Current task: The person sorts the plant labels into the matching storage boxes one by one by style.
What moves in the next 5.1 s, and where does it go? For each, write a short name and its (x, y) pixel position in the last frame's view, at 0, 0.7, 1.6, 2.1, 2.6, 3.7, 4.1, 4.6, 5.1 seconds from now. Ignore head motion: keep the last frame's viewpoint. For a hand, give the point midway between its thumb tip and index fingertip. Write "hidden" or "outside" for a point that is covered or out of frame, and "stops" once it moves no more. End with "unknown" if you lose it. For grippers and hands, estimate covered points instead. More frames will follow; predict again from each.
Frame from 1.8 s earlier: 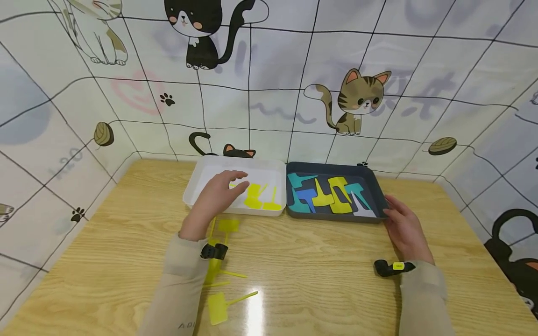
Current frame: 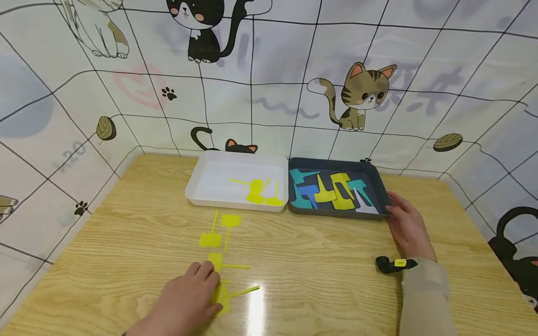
yellow T-shaped plant label: (223, 300) (223, 308) (229, 260) (237, 213) (247, 190) (238, 183) (237, 188) (234, 189) (238, 187)
left hand: (221, 298) (224, 307) (233, 262) (238, 210) (244, 186) (237, 182) (237, 190) (239, 195) (243, 197)

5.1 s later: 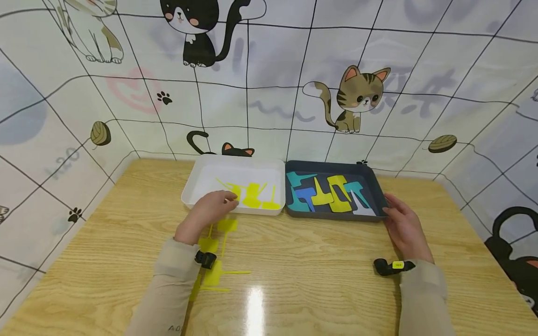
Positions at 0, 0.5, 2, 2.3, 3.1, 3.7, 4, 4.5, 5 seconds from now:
yellow T-shaped plant label: (208, 245) (208, 245) (208, 245) (208, 245) (208, 245) (208, 245) (207, 245) (206, 246) (191, 248)
left hand: (240, 201) (243, 201) (236, 195) (223, 203) (216, 216) (214, 220) (214, 221) (212, 224) (213, 226)

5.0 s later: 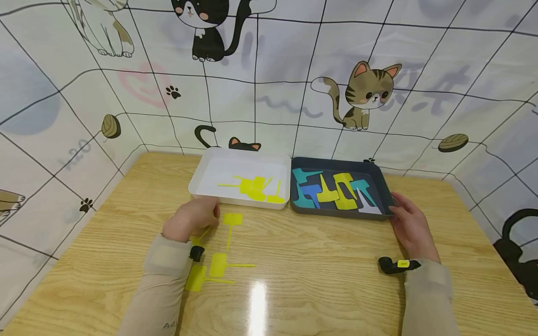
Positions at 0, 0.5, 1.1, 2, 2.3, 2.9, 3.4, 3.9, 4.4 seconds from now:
yellow T-shaped plant label: (198, 240) (196, 239) (193, 236) (224, 224) (228, 215) (229, 193) (224, 187) (232, 193) (232, 193)
left hand: (219, 220) (217, 223) (218, 220) (224, 195) (221, 189) (210, 178) (205, 175) (209, 186) (211, 191)

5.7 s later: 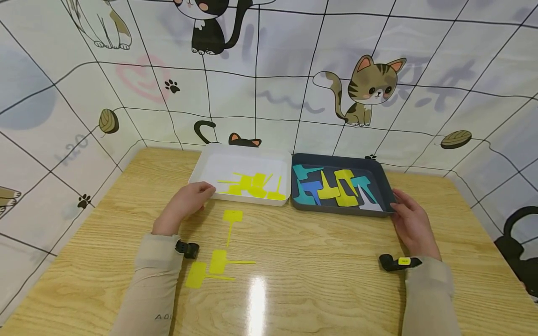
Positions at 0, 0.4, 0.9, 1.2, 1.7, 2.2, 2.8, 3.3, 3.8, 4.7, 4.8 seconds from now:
yellow T-shaped plant label: (197, 274) (197, 274) (197, 274) (197, 274) (197, 274) (197, 274) (197, 274) (192, 279) (188, 281) (195, 276) (198, 272)
left hand: (218, 192) (219, 191) (218, 192) (213, 188) (227, 195) (230, 250) (199, 275) (194, 278) (194, 284) (198, 277) (199, 273)

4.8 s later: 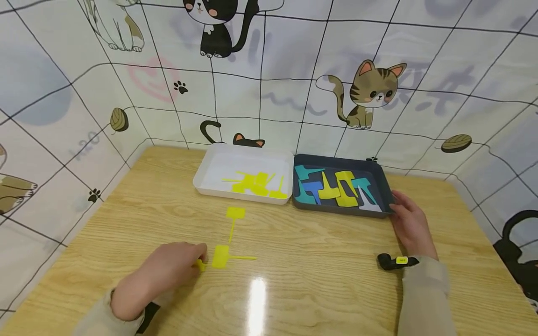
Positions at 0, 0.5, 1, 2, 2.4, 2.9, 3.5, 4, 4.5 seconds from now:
yellow T-shaped plant label: (201, 265) (209, 213) (216, 172) (216, 175) (219, 181) (221, 182) (225, 186) (227, 189) (223, 187)
left hand: (202, 266) (214, 214) (217, 171) (213, 171) (216, 177) (219, 181) (222, 187) (226, 185) (233, 177)

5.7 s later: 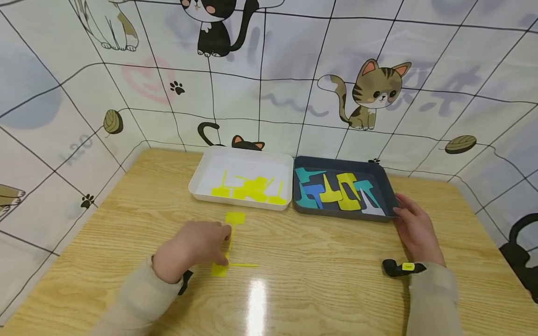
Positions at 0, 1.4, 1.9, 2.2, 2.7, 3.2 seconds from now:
yellow T-shaped plant label: (220, 265) (231, 262) (240, 254) (236, 231) (217, 188) (215, 166)
left hand: (228, 256) (234, 263) (244, 251) (240, 228) (218, 188) (215, 159)

